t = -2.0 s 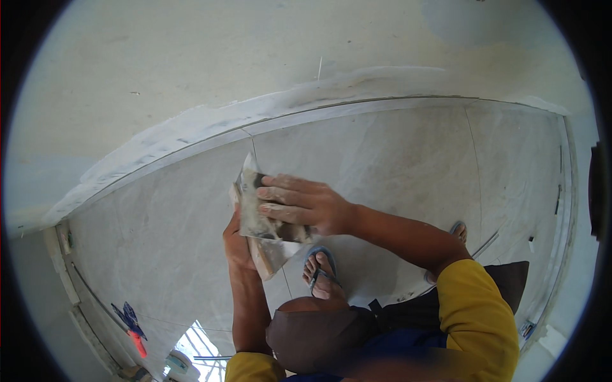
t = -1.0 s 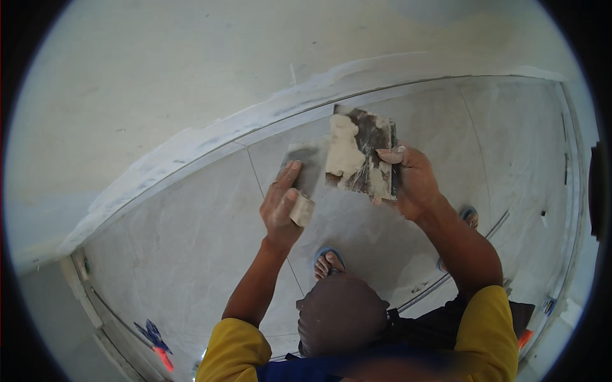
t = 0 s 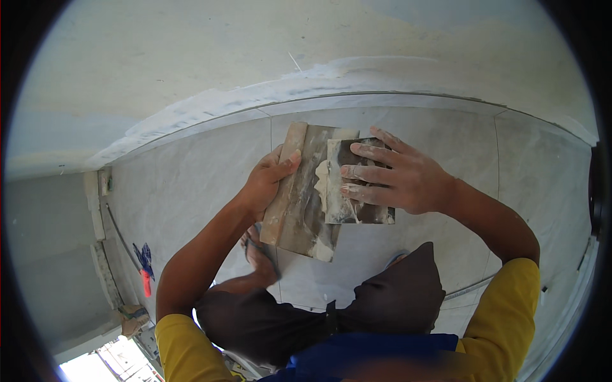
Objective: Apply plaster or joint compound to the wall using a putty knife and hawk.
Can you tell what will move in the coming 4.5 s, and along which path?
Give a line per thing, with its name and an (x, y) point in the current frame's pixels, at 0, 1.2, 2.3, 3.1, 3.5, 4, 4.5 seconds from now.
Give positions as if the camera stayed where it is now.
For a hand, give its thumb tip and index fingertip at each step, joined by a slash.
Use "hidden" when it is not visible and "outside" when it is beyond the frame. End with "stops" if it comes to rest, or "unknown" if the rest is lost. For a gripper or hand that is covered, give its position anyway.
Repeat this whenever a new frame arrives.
wide steel scraper with wooden grip: (304, 191) (298, 183) (251, 189) stops
small dark square putty knife: (361, 181) (462, 161) (412, 128) (414, 135) (447, 129) (487, 130) (328, 122)
left hand: (297, 154)/(309, 153) (289, 159)/(309, 163) (236, 175)/(251, 172) stops
right hand: (375, 192)/(356, 188) (461, 158)/(464, 150) (394, 135)/(403, 131) (396, 142)/(398, 135) (453, 122)/(451, 115) (470, 135)/(475, 130) (319, 136)/(336, 118)

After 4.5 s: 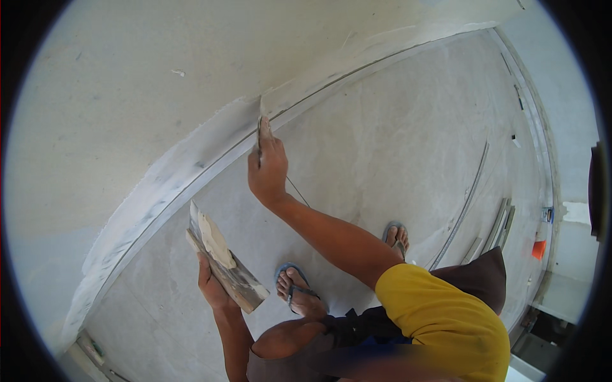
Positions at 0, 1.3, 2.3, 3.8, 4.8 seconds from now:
wide steel scraper with wooden grip: (226, 259) (232, 257) (182, 232) (211, 258) (227, 252)
small dark square putty knife: (261, 129) (246, 239) (256, 219) (290, 146) (271, 151)
left hand: (199, 255)/(215, 243) (205, 245)/(219, 227) (178, 259)/(157, 258) (182, 253)/(201, 249) (202, 250)/(213, 237)
right hand: (259, 151)/(269, 119) (260, 238)/(235, 233) (278, 220)/(254, 220) (291, 148)/(289, 144) (274, 153)/(273, 145)

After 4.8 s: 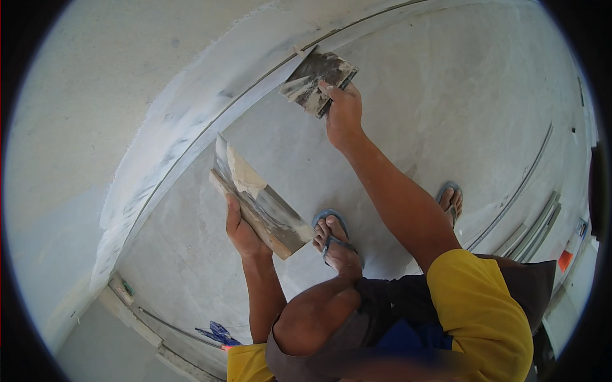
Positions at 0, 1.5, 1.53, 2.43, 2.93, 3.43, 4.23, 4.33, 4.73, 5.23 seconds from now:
wide steel scraper with wooden grip: (258, 201) (257, 203) (255, 202) (260, 205) (238, 209) (231, 215) (238, 220) (232, 223) (240, 213) (234, 209)
small dark square putty knife: (318, 81) (325, 97) (326, 101) (326, 76) (263, 95) (333, 84) (319, 48) (282, 71) (320, 89) (328, 96)
left hand: (228, 199)/(243, 182) (228, 200)/(241, 184) (228, 200)/(240, 184) (228, 200)/(246, 187) (207, 205)/(225, 196) (204, 210)/(214, 194) (209, 212)/(223, 196) (207, 215)/(215, 193) (214, 209)/(226, 190) (210, 198)/(217, 181)
right hand: (323, 83)/(321, 73) (326, 92)/(322, 90) (332, 96)/(327, 94) (323, 80)/(326, 73) (269, 119)/(268, 98) (334, 88)/(331, 78) (308, 72)/(322, 53) (271, 93)/(285, 65) (327, 91)/(320, 88) (336, 89)/(331, 84)

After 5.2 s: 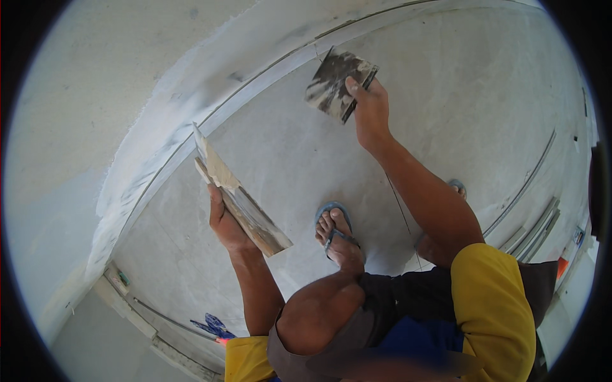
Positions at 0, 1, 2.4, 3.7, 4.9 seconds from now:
wide steel scraper with wooden grip: (239, 196) (250, 199) (258, 196) (254, 196) (252, 197)
small dark square putty knife: (340, 84) (318, 72) (338, 69) (312, 139) (311, 113)
left hand: (214, 183)/(222, 166) (224, 186)/(232, 169) (231, 185)/(240, 168) (236, 183)/(246, 170) (230, 188)/(243, 176)
right hand: (349, 78)/(345, 72) (327, 68)/(327, 63) (348, 63)/(345, 57) (328, 142)/(319, 134) (317, 100)/(311, 99)

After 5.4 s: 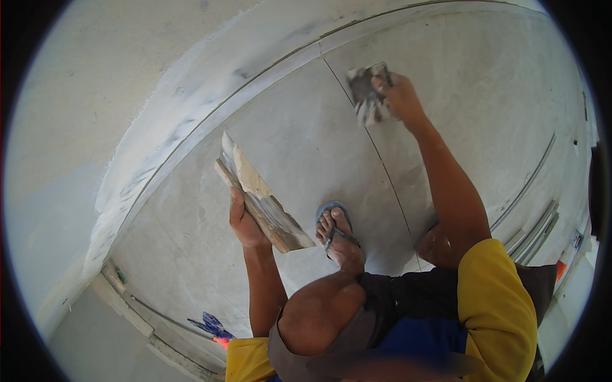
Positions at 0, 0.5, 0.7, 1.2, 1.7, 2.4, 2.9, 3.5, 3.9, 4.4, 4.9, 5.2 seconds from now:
wide steel scraper with wooden grip: (260, 199) (255, 204) (256, 201) (282, 200) (288, 176) (235, 225) (218, 233) (212, 238) (210, 246) (212, 248) (201, 255) (209, 252)
small dark square putty knife: (371, 94) (298, 163) (285, 179) (325, 138) (302, 183) (316, 21) (381, 19) (369, 21) (194, 97) (374, 10) (297, 57) (366, 7)
left hand: (231, 188)/(252, 179) (233, 203)/(246, 187) (231, 198)/(248, 181) (281, 203)/(237, 197) (264, 174)/(283, 156) (208, 222)/(223, 213) (195, 232)/(207, 225) (187, 238)/(199, 224) (187, 246)/(203, 237) (195, 246)/(195, 227) (178, 255)/(190, 249) (190, 253)/(197, 239)
right hand: (374, 78)/(378, 88) (291, 174)/(284, 163) (306, 187)/(284, 187) (334, 124)/(319, 119) (329, 188)/(297, 188) (294, 52)/(317, 13) (366, 32)/(371, 27) (345, 43)/(359, 27) (202, 123)/(193, 84) (362, 27)/(372, 21) (292, 74)/(302, 55) (356, 25)/(365, 18)

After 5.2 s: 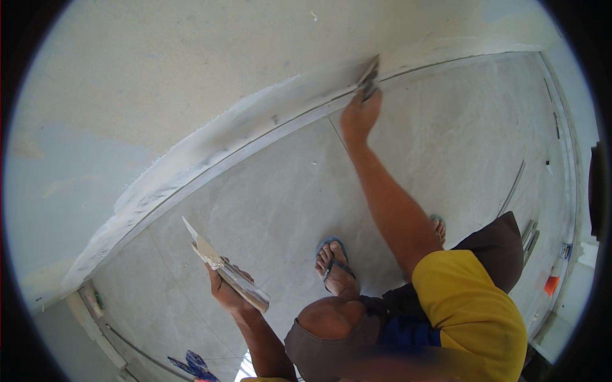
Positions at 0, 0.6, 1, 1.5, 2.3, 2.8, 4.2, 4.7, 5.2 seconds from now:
wide steel scraper with wooden grip: (226, 267) (219, 228) (251, 251) (291, 214) (249, 274) (220, 248) (136, 206) (158, 165) (188, 180)
small dark square putty knife: (368, 77) (245, 260) (293, 182) (316, 183) (268, 200) hidden (238, 336) stops
left hand: (207, 266)/(214, 254) (218, 260)/(227, 237) (227, 253)/(236, 234) (297, 232)/(275, 227) (218, 285)/(235, 261) (206, 272)/(213, 246) (244, 345)/(244, 349) stops
right hand: (360, 91)/(366, 85) (259, 255)/(230, 253) (311, 182)/(282, 181) (320, 180)/(309, 181) (279, 208)/(261, 203) (266, 271)/(244, 257) (150, 210)/(138, 216) (172, 170)/(155, 177) (202, 182)/(180, 190)

